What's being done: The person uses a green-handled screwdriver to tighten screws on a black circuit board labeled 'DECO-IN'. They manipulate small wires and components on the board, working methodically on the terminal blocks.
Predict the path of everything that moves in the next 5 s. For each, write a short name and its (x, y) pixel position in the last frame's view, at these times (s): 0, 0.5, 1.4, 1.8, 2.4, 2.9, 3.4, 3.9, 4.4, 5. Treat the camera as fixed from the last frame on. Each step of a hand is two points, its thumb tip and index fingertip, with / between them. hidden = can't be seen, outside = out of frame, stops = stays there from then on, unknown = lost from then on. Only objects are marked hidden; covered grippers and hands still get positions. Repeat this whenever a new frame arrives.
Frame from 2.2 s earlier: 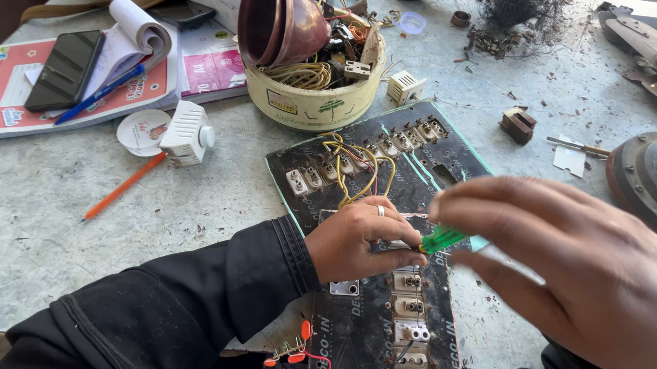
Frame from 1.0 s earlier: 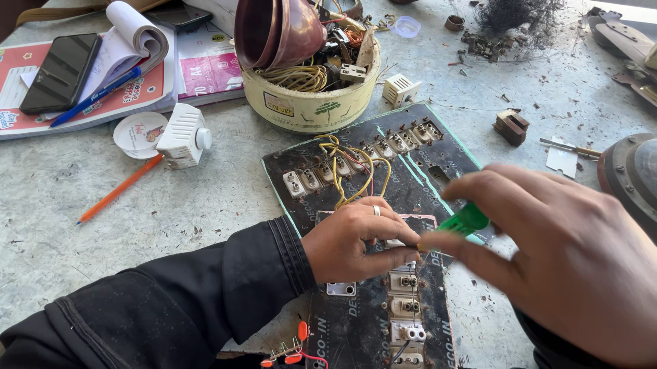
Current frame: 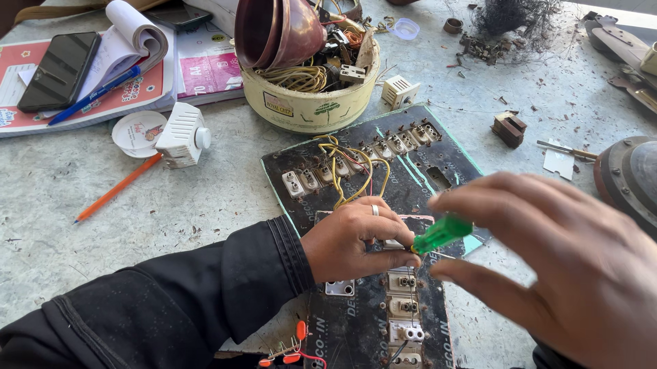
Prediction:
green-handled screwdriver: (435, 236) (436, 232) (430, 242) (427, 240) (422, 252) (433, 246) (431, 246) (441, 233) (427, 247) (450, 231)
right hand: (444, 276)/(444, 209) (439, 250)/(442, 215) (445, 269)/(431, 224) (434, 276)/(434, 220) (449, 271)/(429, 240) (443, 286)/(440, 229) (438, 269)/(429, 232) (447, 284)/(420, 251) (432, 273)/(412, 221) (448, 254)/(439, 200)

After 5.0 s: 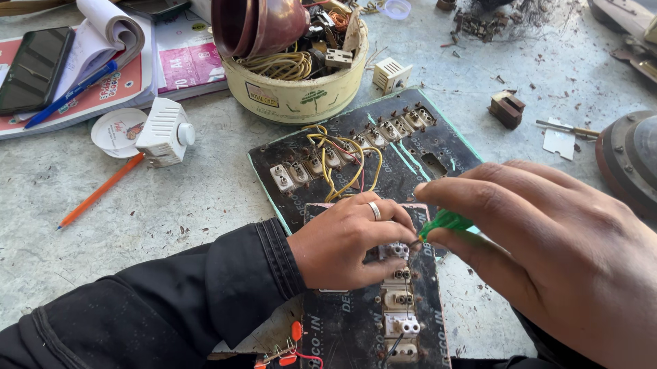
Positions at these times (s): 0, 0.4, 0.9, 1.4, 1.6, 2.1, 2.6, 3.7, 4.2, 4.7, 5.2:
green-handled screwdriver: (439, 223) (444, 249) (449, 275) (450, 281) (455, 287) (457, 291) (445, 301) (446, 310) (428, 308) (442, 321) (459, 297)
small black DECO-IN switchboard with pink edge: (372, 292) (372, 279) (376, 269) (377, 269) (376, 268) (377, 268) (376, 268) (377, 269) (372, 285) (370, 296) (371, 284)
left hand: (400, 270)/(413, 246) (389, 241)/(400, 224) (420, 301)/(443, 277) (420, 301)/(435, 283) (422, 305)/(439, 288) (423, 307)/(439, 291) (418, 310)/(436, 294) (420, 314)/(431, 299) (410, 317)/(412, 302) (421, 321)/(426, 308) (429, 310)/(431, 294)
right hand: (439, 247)/(428, 191) (438, 271)/(430, 222) (449, 299)/(446, 259) (452, 305)/(456, 265) (462, 317)/(464, 273) (463, 324)/(471, 282) (470, 341)/(456, 300) (472, 355)/(459, 311) (466, 336)/(417, 295) (472, 290)/(469, 279) (465, 271)/(469, 249)

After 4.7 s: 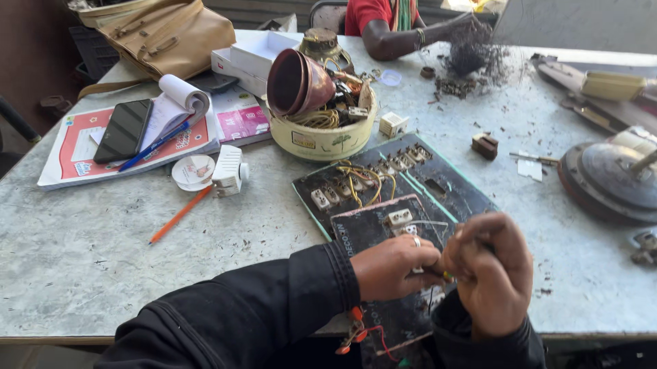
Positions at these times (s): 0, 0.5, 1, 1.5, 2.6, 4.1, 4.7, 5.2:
green-handled screwdriver: (452, 273) (461, 244) (463, 241) (462, 258) (464, 252) (470, 242) stops
small black DECO-IN switchboard with pink edge: (393, 273) (393, 261) (397, 252) (401, 253) (402, 254) (402, 251) stops
left hand: (436, 287)/(439, 276) (441, 275)/(441, 263) (441, 273)/(448, 259) (440, 276)/(441, 262) (441, 279)/(439, 260) (444, 278)/(434, 261) (443, 276)/(441, 261) (441, 274)/(444, 260)
right hand: (471, 247)/(468, 237) (462, 223)/(464, 211) (479, 244)/(481, 222) (490, 263)/(482, 251) (488, 255)/(479, 242) (491, 250)/(496, 226) (481, 261)/(500, 232) (501, 248)/(496, 231)

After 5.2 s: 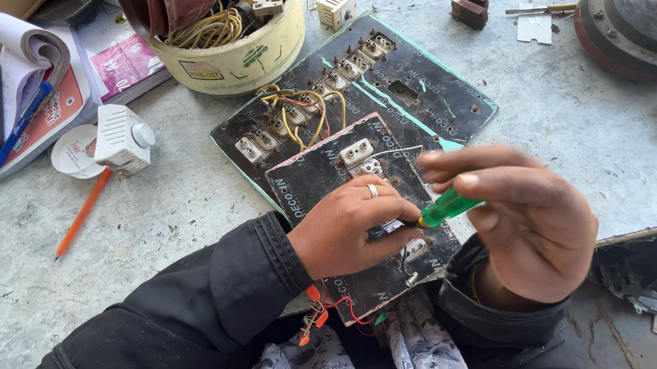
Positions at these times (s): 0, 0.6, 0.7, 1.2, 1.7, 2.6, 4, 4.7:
green-handled screwdriver: (445, 207) (447, 206) (443, 214) (446, 226) (442, 231) (447, 220) (468, 216) (465, 217)
left hand: (416, 239)/(417, 222) (417, 241)/(418, 224) (416, 244)/(414, 227) (412, 243)/(425, 228) (418, 250)/(416, 228) (414, 245)/(421, 225) (421, 243)/(430, 222) (425, 239)/(431, 224)
right hand: (486, 213)/(476, 188) (461, 212)/(475, 175) (473, 213)/(482, 181) (473, 242)/(478, 211) (456, 236)/(466, 213) (473, 214)/(470, 200) (460, 223)/(513, 181) (458, 220)/(499, 184)

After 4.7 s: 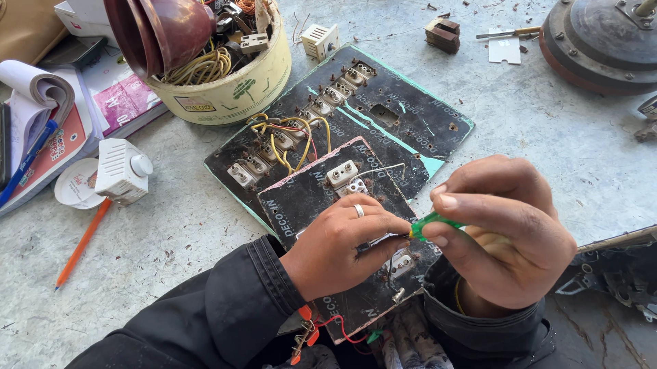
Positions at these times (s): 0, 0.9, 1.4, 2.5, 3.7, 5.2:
green-handled screwdriver: (427, 224) (425, 219) (418, 236) (427, 237) (419, 245) (421, 228)
right hand: (423, 228)/(452, 193) (419, 235)/(434, 201) (435, 238)/(437, 218) (439, 224)/(481, 192) (428, 240)/(483, 214) (441, 230)/(457, 204)

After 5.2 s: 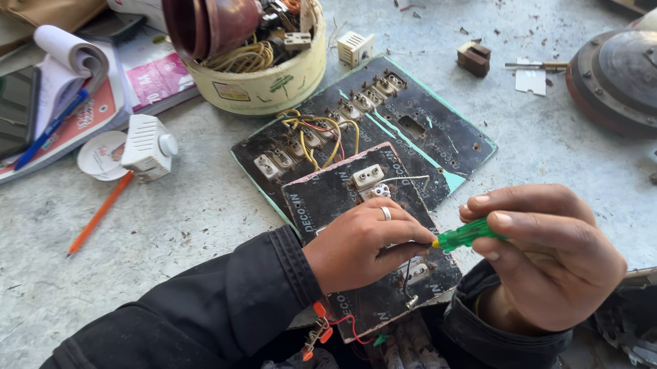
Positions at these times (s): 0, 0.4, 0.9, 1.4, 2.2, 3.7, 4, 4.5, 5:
green-handled screwdriver: (460, 236) (461, 229) (464, 223) (462, 223) (460, 224) (445, 229) (448, 226) (450, 229) (450, 233)
small black DECO-IN switchboard with pink edge: (371, 238) (371, 228) (373, 221) (374, 225) (371, 228) (363, 232) stops
right hand: (479, 240)/(502, 215) (497, 247)/(502, 210) (472, 250)/(505, 205) (448, 243)/(498, 199) (467, 240)/(500, 201) (475, 235)/(473, 192) (464, 232)/(472, 188) (488, 233)/(487, 204) (491, 236)/(487, 215)

